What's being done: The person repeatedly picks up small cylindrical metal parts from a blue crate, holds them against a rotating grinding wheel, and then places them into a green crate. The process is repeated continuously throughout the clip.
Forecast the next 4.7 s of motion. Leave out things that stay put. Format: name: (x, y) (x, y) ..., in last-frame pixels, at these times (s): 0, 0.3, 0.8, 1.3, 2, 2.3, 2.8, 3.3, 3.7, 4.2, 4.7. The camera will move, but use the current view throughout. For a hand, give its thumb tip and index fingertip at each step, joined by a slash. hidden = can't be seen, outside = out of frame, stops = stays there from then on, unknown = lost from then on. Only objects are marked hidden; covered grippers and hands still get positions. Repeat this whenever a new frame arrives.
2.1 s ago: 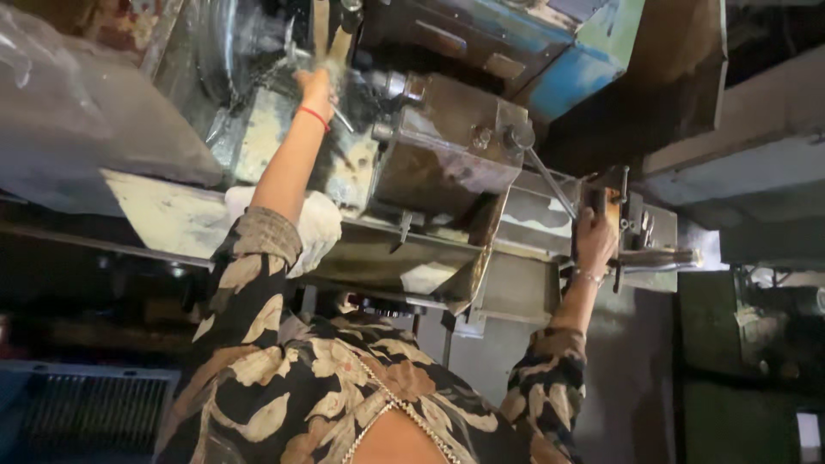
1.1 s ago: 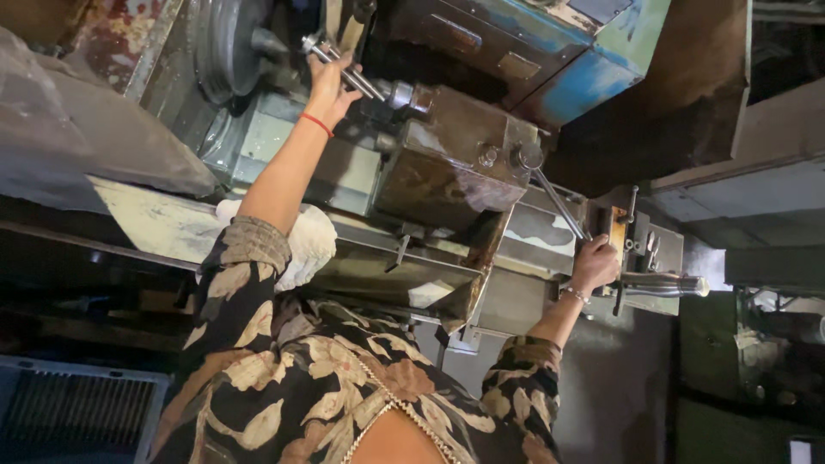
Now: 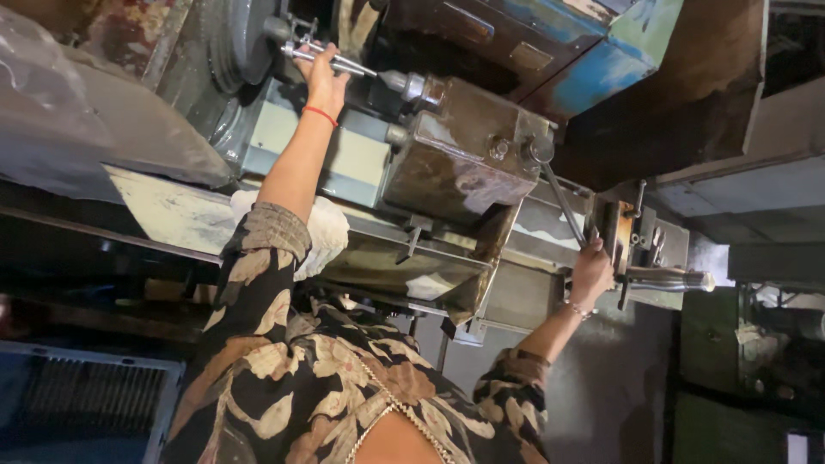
steel shaft: (322, 62) (325, 62) (316, 53) (245, 207) (54, 418) outside outside outside outside outside outside
ring-shaped drive clamp with screw: (290, 48) (290, 48) (276, 35) (248, 157) (80, 380) (31, 426) (14, 447) outside outside (103, 427) (191, 442)
ring-shaped drive clamp with screw: (307, 41) (307, 42) (299, 49) (287, 60) hidden hidden hidden hidden hidden hidden hidden
left hand: (335, 34)/(305, 24) (333, 30)/(303, 24) (307, 1)/(289, 8) (273, 167)/(267, 190) (102, 354)/(103, 379) (45, 397)/(55, 425) (24, 426)/(33, 448) (11, 404)/(25, 428) (18, 434)/(51, 422) (133, 390)/(130, 387) outside
right hand: (599, 237)/(591, 251) (601, 241)/(594, 251) (574, 302)/(562, 303) (481, 335)/(471, 332) (128, 370)/(129, 384) (76, 398)/(84, 411) (55, 410)/(53, 417) (18, 436)/(26, 425) (10, 436)/(14, 424) (146, 412)/(142, 406) (223, 432)/(221, 424)

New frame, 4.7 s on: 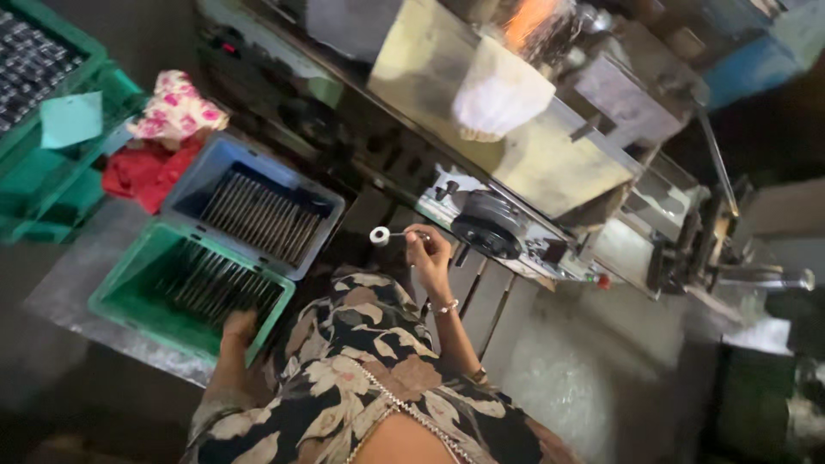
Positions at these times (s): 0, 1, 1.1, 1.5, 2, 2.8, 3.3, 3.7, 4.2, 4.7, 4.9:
steel shaft: hidden (313, 238) (342, 211) (401, 211) (400, 238) (384, 240) (410, 234) (416, 231) (419, 224) (409, 228) (411, 229)
ring-shaped drive clamp with screw: (384, 236) (394, 222) (401, 213) (417, 196) (410, 234) (407, 212) (418, 227) (425, 225) (429, 219) (420, 222) (423, 220)
left hand: (258, 304)/(258, 314) (303, 267)/(307, 266) (344, 233)/(342, 233) (410, 214)/(411, 185) (415, 249)/(417, 221) (425, 217)/(416, 216) (440, 239)/(428, 229) (446, 238)/(436, 231) (443, 228)/(438, 228) (438, 227)/(431, 229) (436, 226)/(431, 226)
right hand: (411, 235)/(407, 231) (423, 225)/(416, 223) (430, 218)/(422, 215) (448, 211)/(443, 203) (437, 221)/(429, 235) (421, 235)/(435, 225) (431, 256)/(452, 248) (439, 255)/(450, 247) (443, 278)/(438, 275) (439, 264)/(441, 276) (439, 266)/(440, 274)

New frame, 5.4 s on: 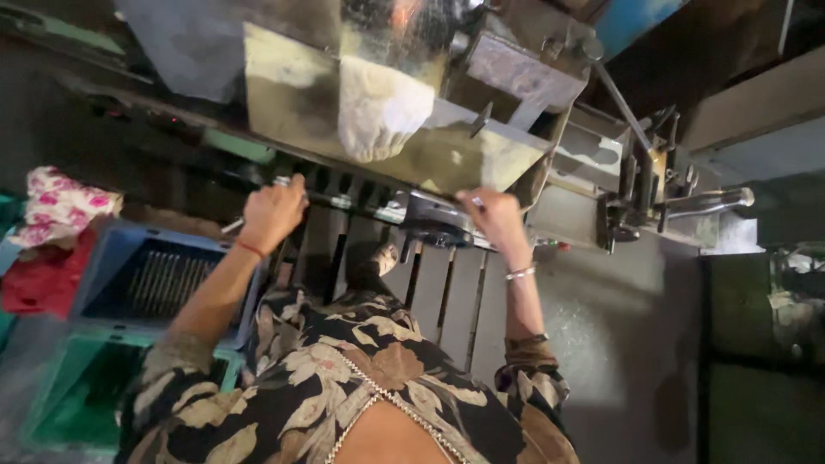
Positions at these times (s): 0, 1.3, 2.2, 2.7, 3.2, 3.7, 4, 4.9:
steel shaft: hidden outside outside outside outside outside (357, 51) (195, 252)
steel shaft: (251, 213) (429, 5) outside outside outside outside outside hidden
ring-shaped drive clamp with screw: (282, 183) hidden outside outside outside outside outside hidden
ring-shaped drive clamp with screw: hidden outside outside outside outside outside (364, 27) (188, 252)
steel tailstock lever: (625, 110) (612, 108) (619, 102) (618, 97) (618, 94) (622, 106) stops
left hand: (314, 200)/(300, 188) outside outside outside outside outside (385, 42)/(370, 51) (205, 229)/(206, 255)
right hand: (459, 196)/(470, 204) (651, 138)/(640, 158) (666, 128)/(653, 142) (664, 125)/(653, 139) (644, 135)/(649, 142) (530, 239)/(519, 241) (526, 237)/(517, 233) (224, 224)/(224, 241)

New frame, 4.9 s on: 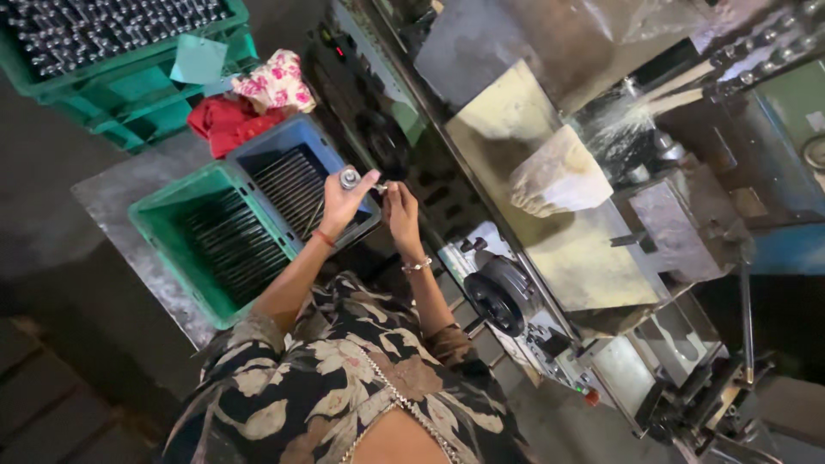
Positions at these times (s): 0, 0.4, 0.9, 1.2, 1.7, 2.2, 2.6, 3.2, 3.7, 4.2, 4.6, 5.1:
steel shaft: (348, 183) (323, 190) (334, 206) (351, 225) (320, 228) (306, 219) (306, 219) hidden hidden hidden hidden hidden
steel shaft: hidden hidden hidden hidden hidden hidden hidden hidden hidden (342, 212) (401, 225) (401, 258)
ring-shaped drive clamp with screw: (353, 179) (325, 186) (334, 175) (360, 161) (405, 227) (414, 241) (415, 250) (422, 252) (433, 267) (409, 227) (418, 217) (411, 257)
left hand: (375, 174)/(358, 190) (346, 171)/(332, 191) (344, 174)/(349, 184) (380, 199)/(375, 206) (329, 226)/(332, 229) (254, 264)/(249, 256) (274, 258)/(262, 271) (296, 196)/(295, 202) (317, 223)/(315, 226) (360, 215)/(356, 215) (411, 232)/(415, 207) (409, 271)/(415, 248)
right hand: (393, 179)/(381, 191) (369, 182)/(355, 185) (358, 175)/(356, 170) (381, 173)/(380, 166) (427, 247)/(427, 239) (437, 257)/(434, 252) (434, 267)/(434, 261) (441, 273)/(441, 267) (448, 287)/(448, 279) (430, 247)/(428, 241) (439, 241)/(438, 232) (440, 252)/(426, 272)

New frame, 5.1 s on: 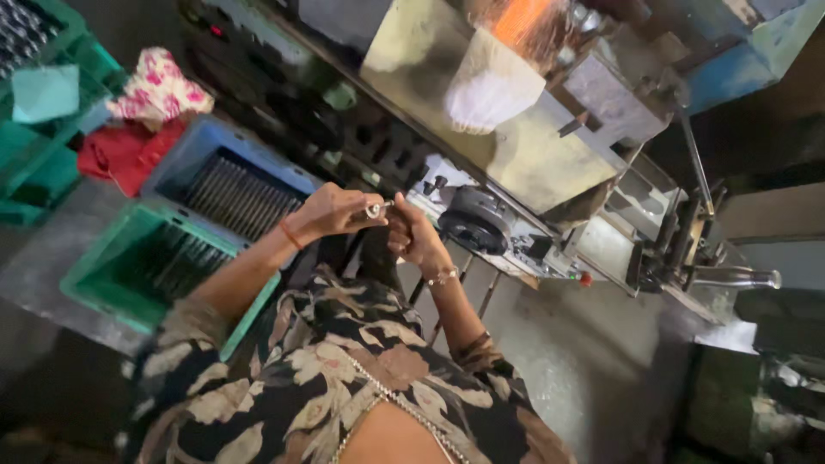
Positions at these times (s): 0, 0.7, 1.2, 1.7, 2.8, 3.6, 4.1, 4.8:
steel shaft: (367, 213) (380, 195) (399, 187) (431, 185) (548, 30) (532, 33) (542, 18) outside
ring-shaped drive clamp with screw: (376, 209) (385, 190) (408, 182) (442, 180) hidden hidden hidden outside
steel tailstock lever: (696, 161) (696, 161) (696, 161) (696, 161) (695, 155) (683, 161) (680, 166) (692, 157)
left hand: (380, 223)/(376, 198) (411, 197)/(400, 191) (430, 199)/(424, 193) (462, 191)/(451, 188) outside outside outside outside
right hand: (402, 193)/(397, 218) (411, 216)/(421, 213) (421, 223)/(433, 227) (462, 229)/(454, 239) (730, 178)/(728, 195) (719, 194)/(699, 209) (709, 203)/(689, 214) (729, 192)/(708, 204)

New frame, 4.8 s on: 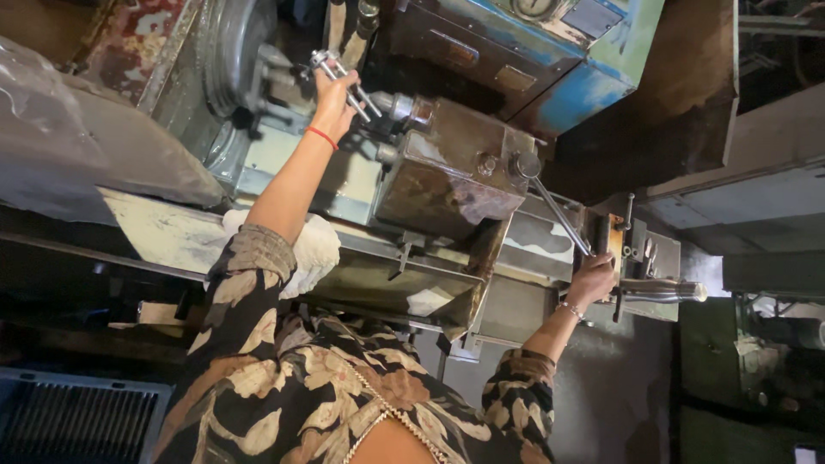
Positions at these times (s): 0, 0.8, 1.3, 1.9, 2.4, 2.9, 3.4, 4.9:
steel shaft: (356, 88) (322, 98) (325, 93) (323, 87) (217, 220) (86, 375) (9, 460) outside
ring-shaped drive clamp with screw: (330, 59) (289, 80) (289, 79) (277, 63) (218, 208) (90, 365) (12, 449) outside
ring-shaped drive clamp with screw: (318, 59) (301, 71) (301, 68) (293, 71) (287, 74) (287, 74) hidden hidden
left hand: (358, 69)/(337, 54) (331, 71)/(303, 59) (322, 61)/(300, 54) (313, 43)/(299, 44) (251, 218)/(243, 239) (111, 350)/(108, 365) (24, 424)/(27, 458) (53, 448)/(76, 450)
right hand: (611, 247)/(597, 257) (611, 246)/(598, 258) (593, 262)/(589, 264) (535, 327)/(525, 330) (455, 355)/(451, 355) (192, 353)/(188, 363) (58, 410)/(53, 425) outside/(12, 449)

